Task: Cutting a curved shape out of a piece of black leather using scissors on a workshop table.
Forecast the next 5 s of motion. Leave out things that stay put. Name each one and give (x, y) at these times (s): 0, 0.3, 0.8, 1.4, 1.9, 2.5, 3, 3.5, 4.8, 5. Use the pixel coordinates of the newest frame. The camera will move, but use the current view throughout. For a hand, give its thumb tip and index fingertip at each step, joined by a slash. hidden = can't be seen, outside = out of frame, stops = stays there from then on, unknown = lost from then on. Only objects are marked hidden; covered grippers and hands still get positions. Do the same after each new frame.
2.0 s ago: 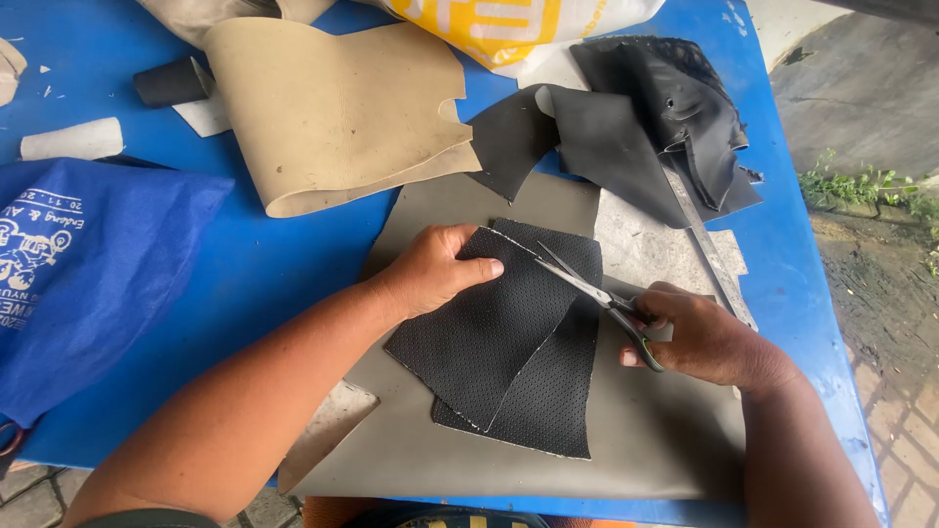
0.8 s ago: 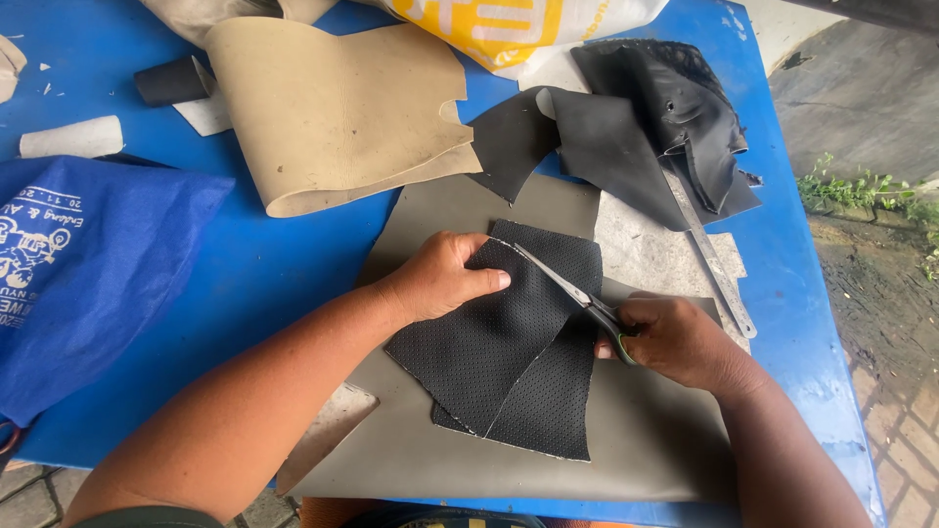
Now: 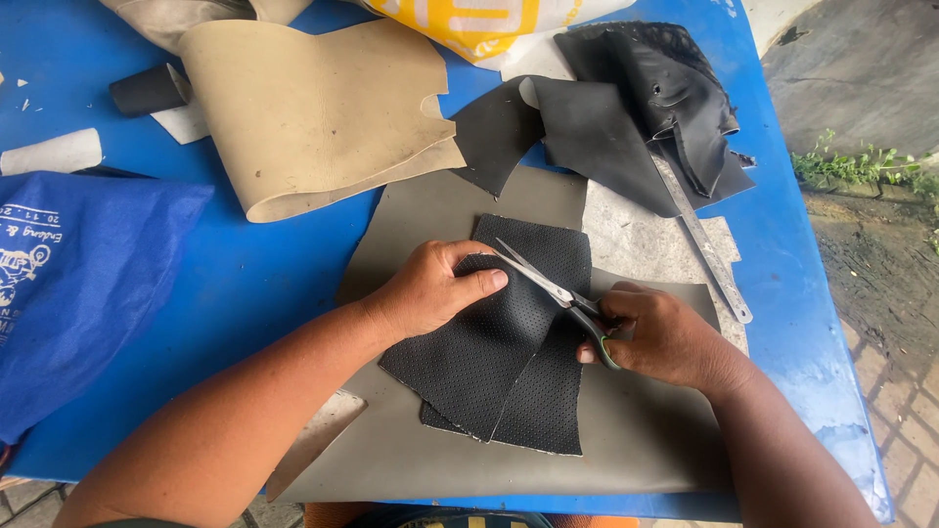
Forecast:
scissors with black and green handles: (565, 298) (566, 299) (557, 306) (552, 311) (588, 266) (575, 287) (571, 284) (569, 286) (560, 296) (556, 300)
black perforated leather piece: (469, 345) (468, 347) (466, 363) (465, 368) (456, 345) (501, 305) (506, 308) (507, 310) (506, 358) (504, 366)
left hand: (501, 272)/(506, 263) (502, 271)/(510, 265) (514, 292)/(525, 288) (516, 306)/(526, 308) (449, 261)/(484, 247) (472, 245)/(479, 243) (479, 253)/(487, 249) (483, 254)/(489, 253) (504, 285)/(507, 284) (498, 319)/(504, 307)
right hand: (588, 354)/(611, 335) (592, 351)/(613, 333) (577, 359)/(601, 335) (566, 363)/(594, 338) (594, 321)/(620, 313) (589, 350)/(609, 321) (586, 346)/(610, 327) (580, 344)/(609, 329) (589, 342)/(607, 335) (579, 346)/(601, 337)

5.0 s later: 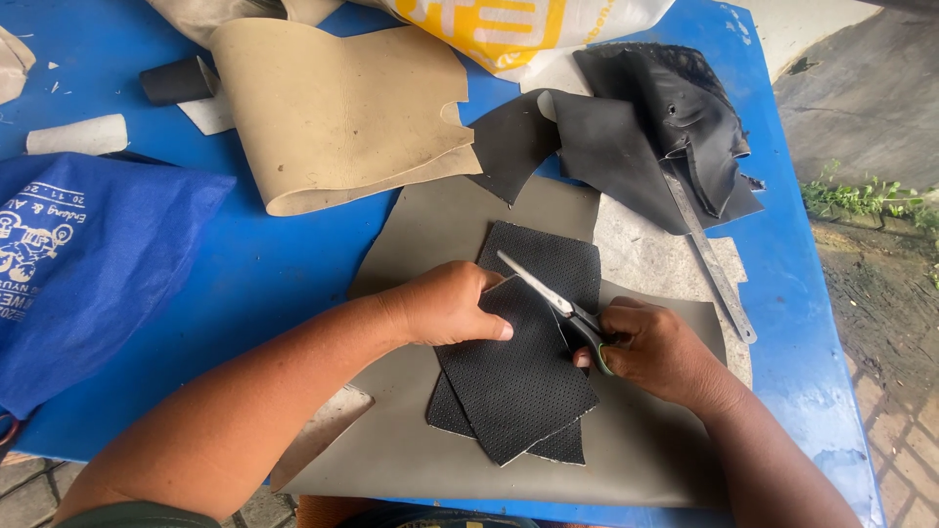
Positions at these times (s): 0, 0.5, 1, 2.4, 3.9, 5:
scissors with black and green handles: (565, 308) (612, 290) (636, 295) (620, 294) (575, 279) (547, 263)
black perforated leather piece: (512, 370) (523, 296) (519, 290) (513, 289) (501, 293) (502, 300)
left hand: (509, 323)/(515, 312) (490, 267)/(497, 255) (488, 258)/(493, 237) (490, 260)/(492, 236) (490, 268)/(496, 247) (492, 275)/(499, 256)
right hand: (585, 355)/(608, 348) (627, 349)/(654, 334) (660, 358)/(680, 336) (648, 349)/(657, 337) (605, 331)/(611, 304) (566, 318)/(589, 290)

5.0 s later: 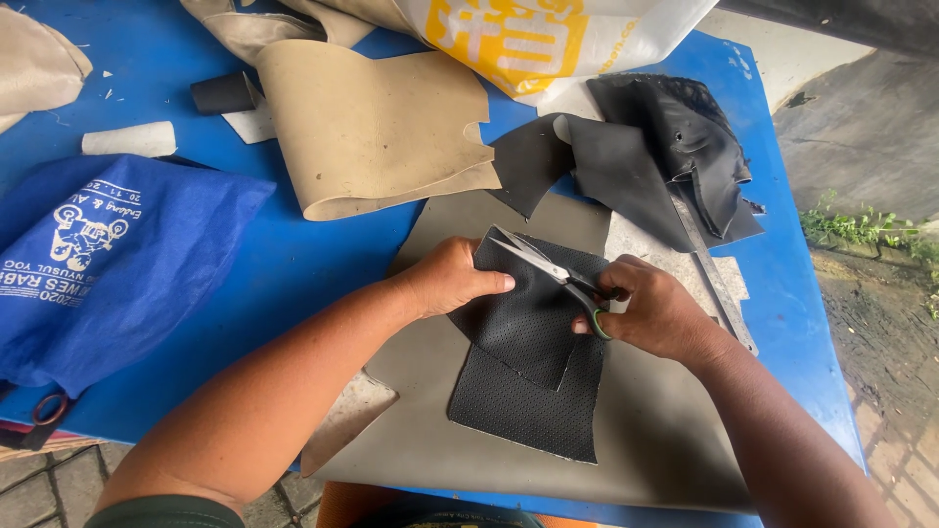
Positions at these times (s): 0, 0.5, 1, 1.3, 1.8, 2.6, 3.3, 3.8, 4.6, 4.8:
scissors with black and green handles: (562, 274) (582, 256) (616, 267) (621, 303) (592, 323) (578, 325) (602, 311) (578, 319) (575, 323) (573, 328)
black perforated leather piece: (519, 308) (515, 315) (509, 329) (499, 335) (494, 348) (493, 356) (487, 350) (494, 360) (497, 376) (495, 377)
left hand: (510, 284)/(517, 267) (514, 277)/(502, 296) (535, 326)/(544, 285) (526, 303)/(505, 267) (519, 290)/(525, 286) (525, 289)/(529, 288) (511, 286)/(514, 292) (534, 291)/(540, 288) (543, 314)/(549, 313) (542, 315)/(553, 312)
right hand: (579, 327)/(601, 301) (593, 301)/(613, 291) (618, 325)/(641, 311) (625, 361)/(641, 334) (611, 379)/(626, 346) (603, 373)/(624, 359) (630, 356)/(645, 335) (595, 376)/(614, 349) (585, 376)/(615, 355) (582, 388)/(614, 358)

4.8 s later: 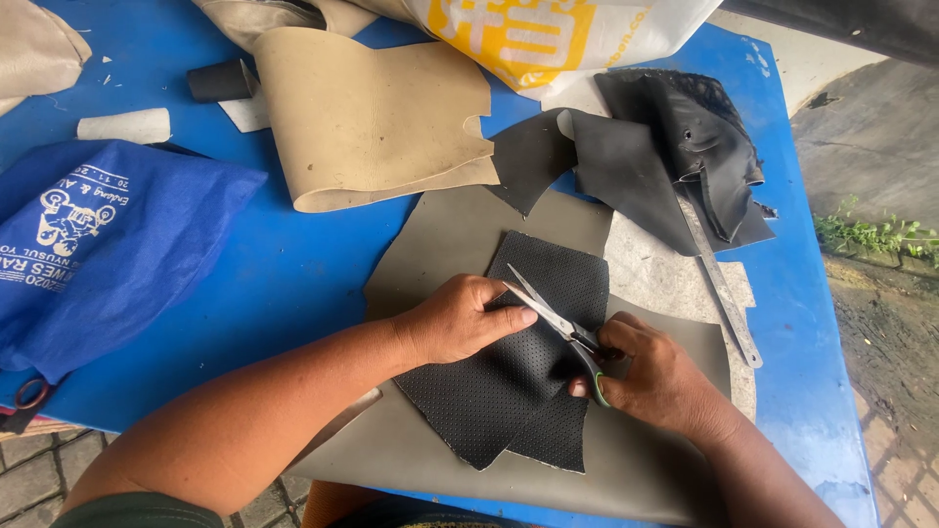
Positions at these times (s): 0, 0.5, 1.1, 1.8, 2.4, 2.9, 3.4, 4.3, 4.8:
scissors with black and green handles: (566, 329) (564, 331) (561, 328) (602, 334) (606, 333) (606, 333) (590, 326) (568, 328) (560, 331)
black perforated leather piece: (480, 377) (477, 380) (477, 384) (481, 350) (477, 349) (477, 350) (481, 359) (473, 372) (470, 388)
left hand: (531, 315)/(543, 312) (530, 318)/(542, 317) (529, 346)/(546, 302) (507, 298)/(520, 293) (503, 296)/(508, 301) (505, 300)/(509, 303) (513, 292)/(522, 289) (520, 307)/(531, 304) (526, 324)/(532, 326)
right hand: (573, 391)/(608, 362) (573, 394)/(602, 366) (568, 380)/(610, 365) (620, 396)/(642, 365) (628, 391)/(646, 363) (629, 382)/(659, 367) (603, 382)/(625, 358) (584, 385)/(621, 365) (570, 386)/(618, 370)

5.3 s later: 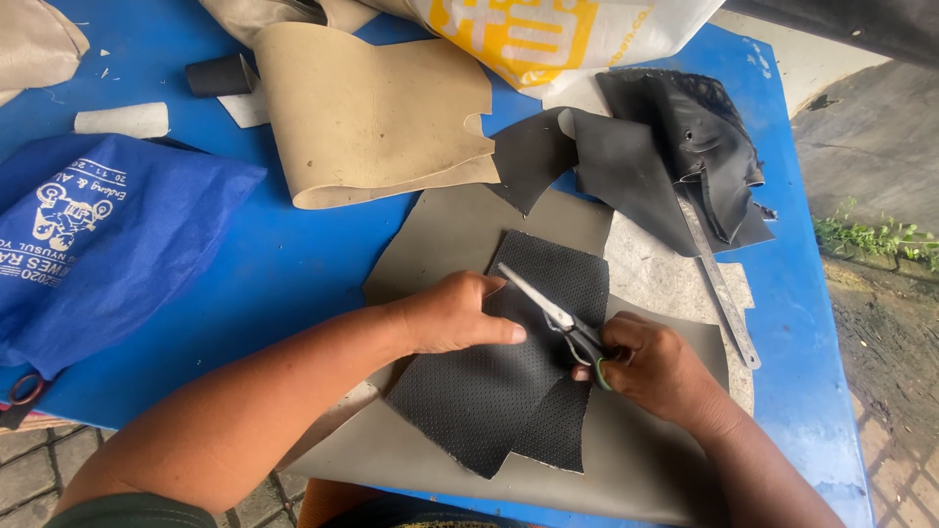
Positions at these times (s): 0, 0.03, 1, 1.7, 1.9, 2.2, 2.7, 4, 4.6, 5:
scissors with black and green handles: (565, 321) (570, 319) (612, 306) (596, 316) (591, 316) (583, 319) (575, 310) stops
black perforated leather piece: (478, 383) (482, 379) (484, 357) (500, 321) (494, 337) (509, 321) (515, 330) (512, 346) (505, 300) (506, 311)
left hand: (521, 328)/(529, 312) (517, 321)/(524, 306) (462, 311)/(486, 287) (469, 275)/(478, 231) (505, 299)/(514, 276) (507, 281)/(518, 263) (518, 290)/(523, 278) (485, 312)/(497, 308) (465, 270)/(481, 270) (471, 280)/(484, 280)
right hand: (582, 373)/(607, 360) (586, 374)/(609, 359) (605, 363)/(632, 347) (596, 374)/(639, 359) (594, 375)/(628, 355) (584, 378)/(623, 360) (574, 369)/(614, 356) (584, 375)/(613, 352) (590, 367)/(633, 352) (584, 366)/(629, 352)

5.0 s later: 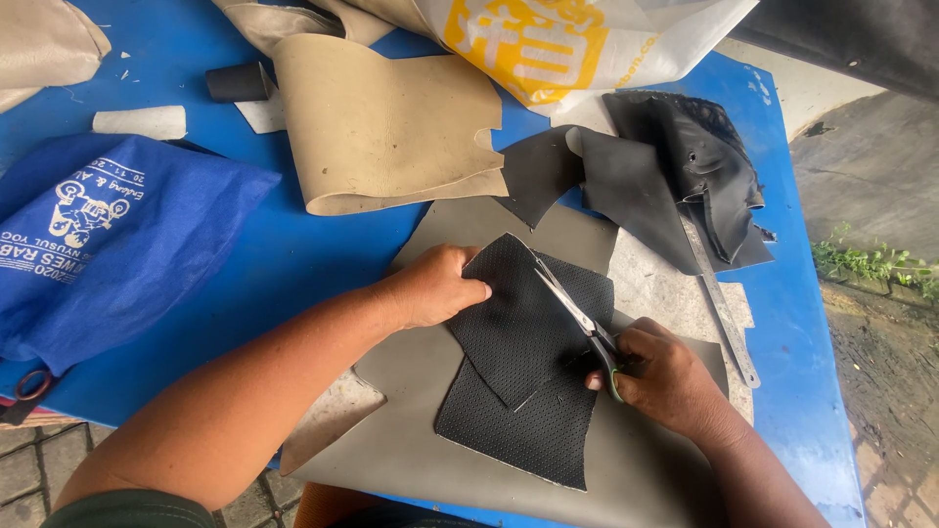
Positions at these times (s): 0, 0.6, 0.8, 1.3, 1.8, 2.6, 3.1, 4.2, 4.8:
scissors with black and green handles: (588, 326) (583, 328) (580, 328) (578, 329) (586, 327) (610, 338) (606, 338) (588, 337) (578, 335)
black perforated leather piece: (515, 323) (521, 340) (520, 355) (524, 365) (512, 374) (490, 314) (489, 311) (508, 340) (511, 356)
left hand: (481, 291)/(493, 291) (491, 308)/(488, 309) (491, 314)/(485, 318) (495, 319)/(503, 323) (494, 320)/(506, 307) (454, 265)/(484, 264) (454, 263)/(477, 264) (493, 289)/(504, 280) (509, 308)/(515, 297)
right hand: (589, 380)/(633, 368) (582, 385)/(626, 370) (578, 387)/(622, 371) (576, 385)/(619, 372) (580, 376)/(606, 364) (628, 398)/(652, 382) (625, 394)/(655, 381) (602, 394)/(629, 378) (582, 392)/(619, 375)

